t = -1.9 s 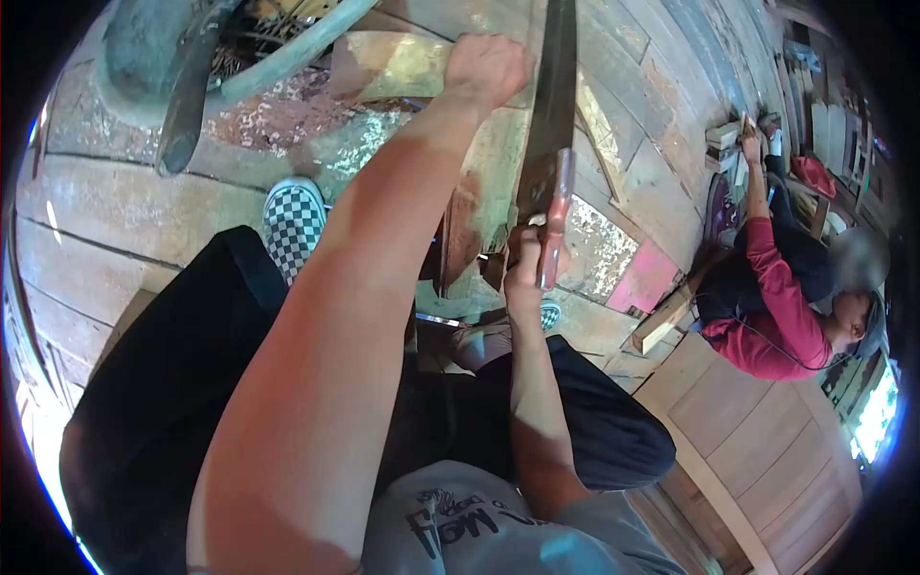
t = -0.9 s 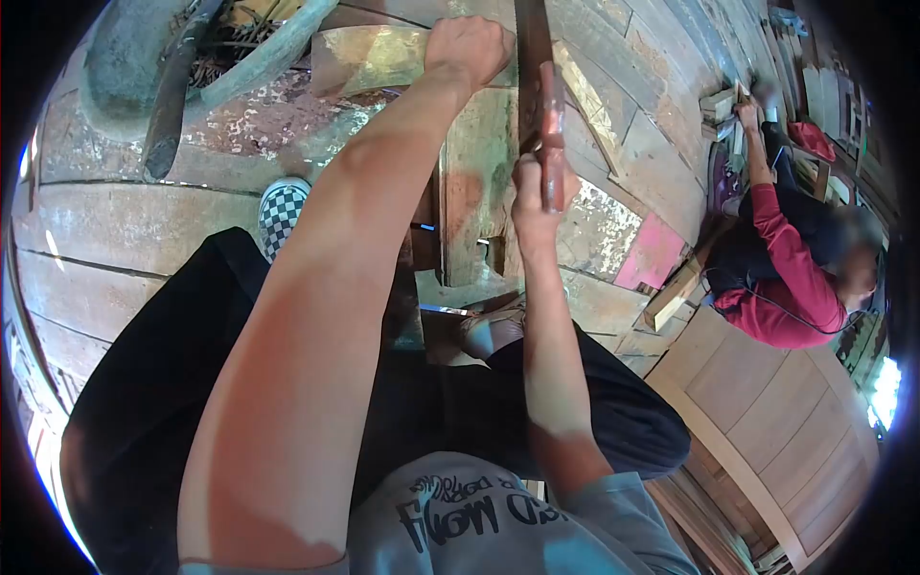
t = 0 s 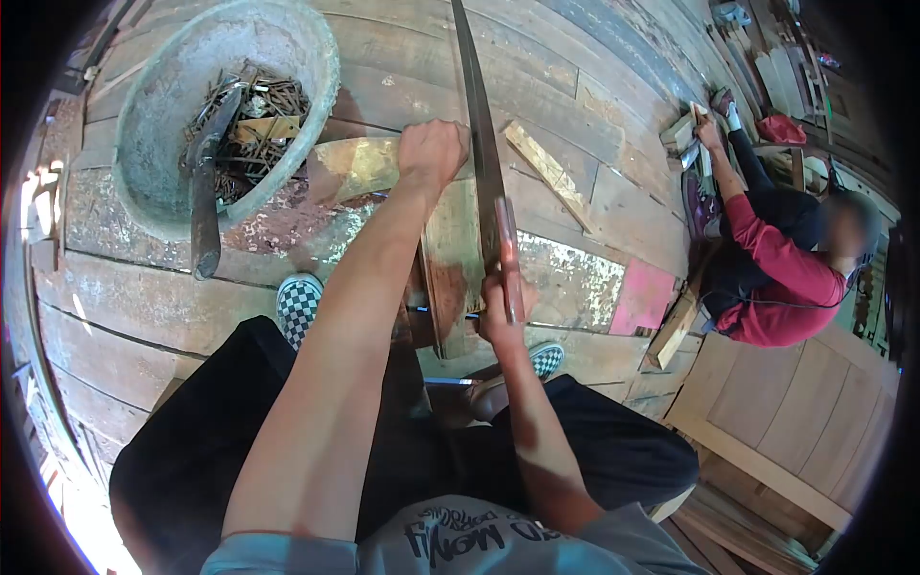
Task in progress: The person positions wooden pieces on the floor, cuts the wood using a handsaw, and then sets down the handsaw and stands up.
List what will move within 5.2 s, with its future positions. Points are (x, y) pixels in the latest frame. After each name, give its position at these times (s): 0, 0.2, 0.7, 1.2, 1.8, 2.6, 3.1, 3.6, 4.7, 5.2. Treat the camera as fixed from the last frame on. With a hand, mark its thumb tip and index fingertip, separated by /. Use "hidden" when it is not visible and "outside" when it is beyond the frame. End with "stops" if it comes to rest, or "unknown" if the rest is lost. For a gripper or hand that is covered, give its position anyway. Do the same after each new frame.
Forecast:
handsaw with reddish wooden handle: (487, 165) (487, 150) (487, 145) (488, 155) (487, 133) (485, 136) (483, 134) (488, 165) (485, 135) (491, 156)
right hand: (491, 275)/(489, 248) (491, 253)/(489, 245) (493, 250)/(491, 245) (486, 260)/(487, 254) (493, 238)/(491, 235) (490, 235)/(486, 228) (492, 238)/(492, 247) (491, 270)/(500, 233) (494, 231)/(494, 236) (496, 257)/(490, 244)

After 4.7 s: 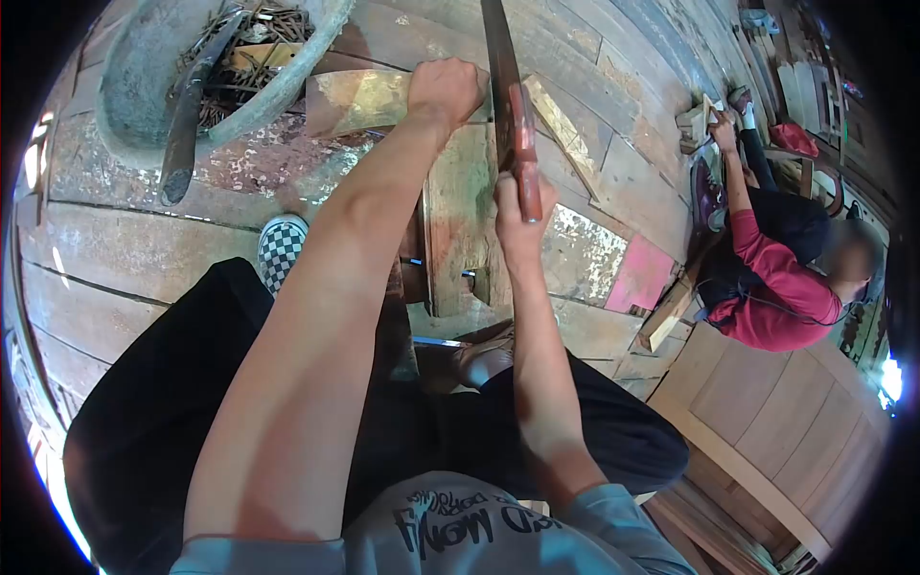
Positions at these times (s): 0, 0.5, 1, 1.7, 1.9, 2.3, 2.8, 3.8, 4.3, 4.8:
handsaw with reddish wooden handle: (507, 78) (511, 101) (508, 99) (506, 108) (507, 83) (509, 81) (509, 100) (515, 89) (511, 77) (513, 93)
right hand: (507, 180)/(506, 186) (506, 208)/(500, 194) (501, 202)/(498, 190) (498, 213)/(499, 218) (500, 189)/(502, 193) (500, 184)/(503, 192) (495, 209)/(501, 178) (505, 188)/(507, 163) (501, 179)/(501, 181) (502, 199)/(505, 175)

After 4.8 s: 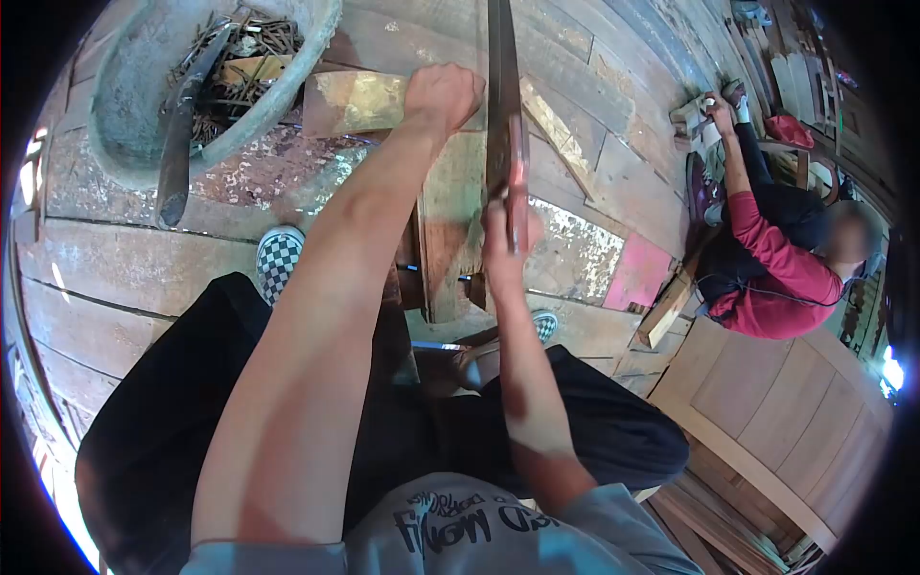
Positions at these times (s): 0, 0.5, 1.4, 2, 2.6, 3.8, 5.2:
right hand: (496, 205)/(498, 181) (490, 229)/(508, 188) (500, 200)/(499, 203) (495, 213)/(492, 212) (501, 204)/(502, 187) (498, 225)/(503, 196) (501, 195)/(498, 198)

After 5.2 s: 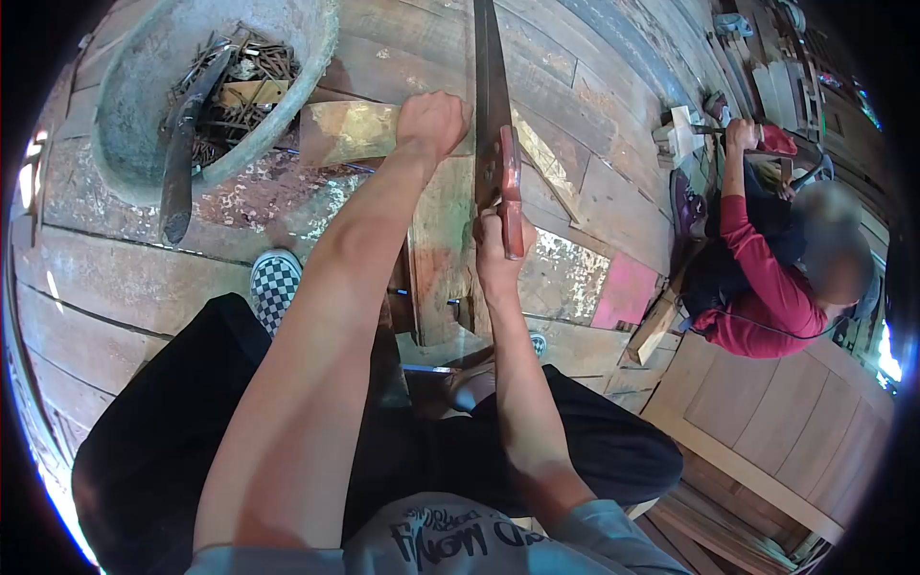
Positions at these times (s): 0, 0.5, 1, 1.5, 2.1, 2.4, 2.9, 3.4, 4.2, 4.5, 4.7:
handsaw with reddish wooden handle: (494, 109) (492, 111) (491, 129) (492, 137) (492, 111) (496, 124) (497, 114) (496, 120) (503, 141) (505, 133) (506, 168)
right hand: (487, 220)/(484, 222) (484, 224)/(484, 220) (487, 232)/(485, 238) (484, 250)/(498, 209) (491, 216)/(492, 223) (499, 230)/(495, 225) (495, 215)/(493, 220) (497, 230)/(496, 237) (499, 257)/(498, 256) (504, 251)/(500, 254) (509, 270)/(504, 274)

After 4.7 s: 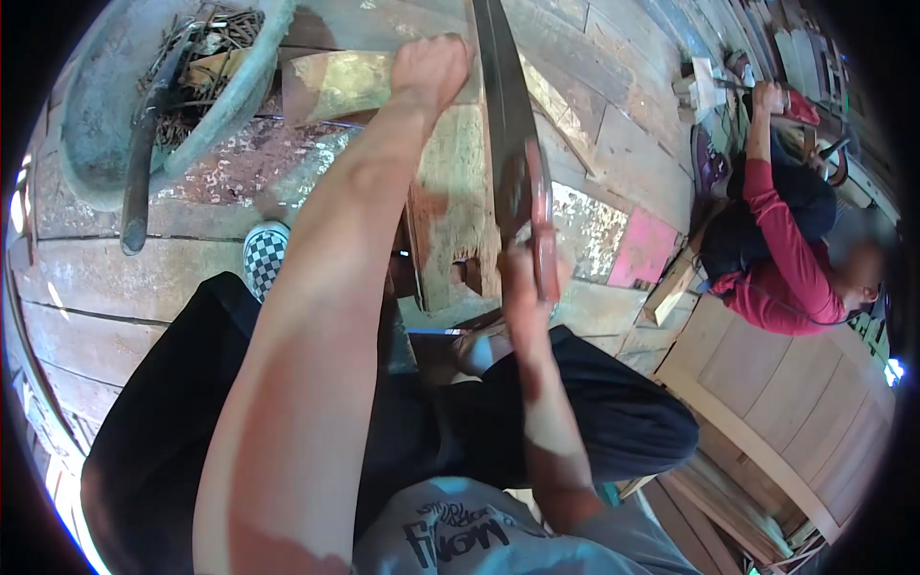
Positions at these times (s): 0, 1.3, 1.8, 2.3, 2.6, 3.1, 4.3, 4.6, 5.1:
handsaw with reddish wooden handle: (512, 118) (502, 107) (553, 152) (528, 144) (520, 118) (518, 168) (513, 127) (515, 128) (521, 86)
left hand: (462, 48)/(447, 62) (432, 52)/(432, 55) (472, 40)/(452, 57) (473, 44)/(453, 55) (481, 51)/(452, 71) (477, 48)/(449, 68) stops
right hand: (518, 233)/(512, 237) (502, 207)/(500, 206) (560, 299)/(552, 304) (537, 302)/(536, 300) (521, 264)/(522, 273) (511, 285)/(511, 266) (507, 222)/(512, 189) (503, 230)/(516, 181) (505, 189)/(522, 135)

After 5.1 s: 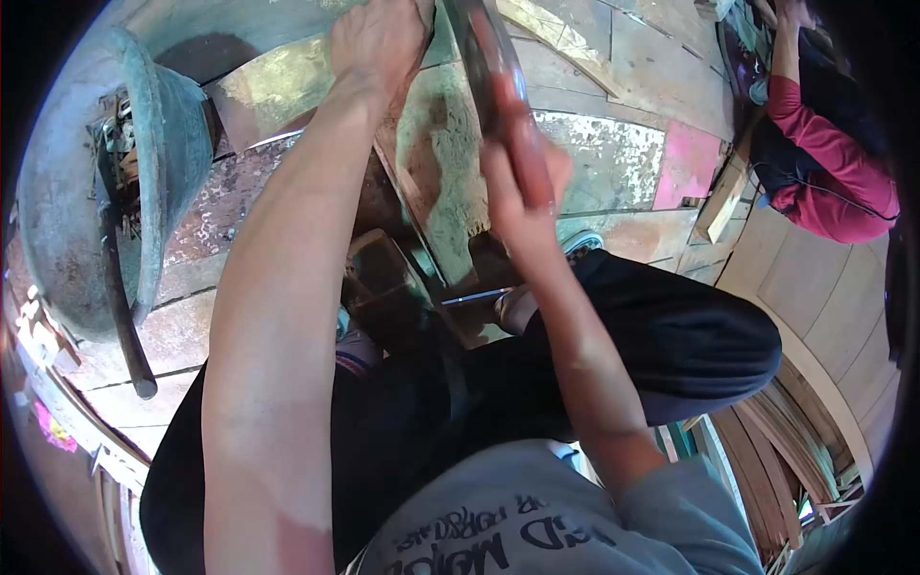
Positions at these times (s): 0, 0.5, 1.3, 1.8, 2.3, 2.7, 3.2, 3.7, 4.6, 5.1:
handsaw with reddish wooden handle: (484, 32) (509, 118) (490, 99) (489, 44) (502, 94) (505, 49) (511, 120) (542, 65) (639, 100) (613, 86)
left hand: outside/(397, 21) outside/(391, 26) outside/(394, 20) (416, 6)/(402, 25) outside/(397, 24) (415, 1)/(396, 23) outside/(393, 21) (480, 27)/(452, 49) (483, 35)/(454, 49) (484, 30)/(454, 29)
right hand: (500, 170)/(504, 96) (495, 140)/(497, 116) (502, 209)/(507, 144) (493, 155)/(478, 115) (512, 204)/(505, 191) (511, 174)/(518, 189) (520, 248)/(528, 209) (533, 197)/(531, 195) (619, 201)/(611, 193) (575, 192)/(567, 185)

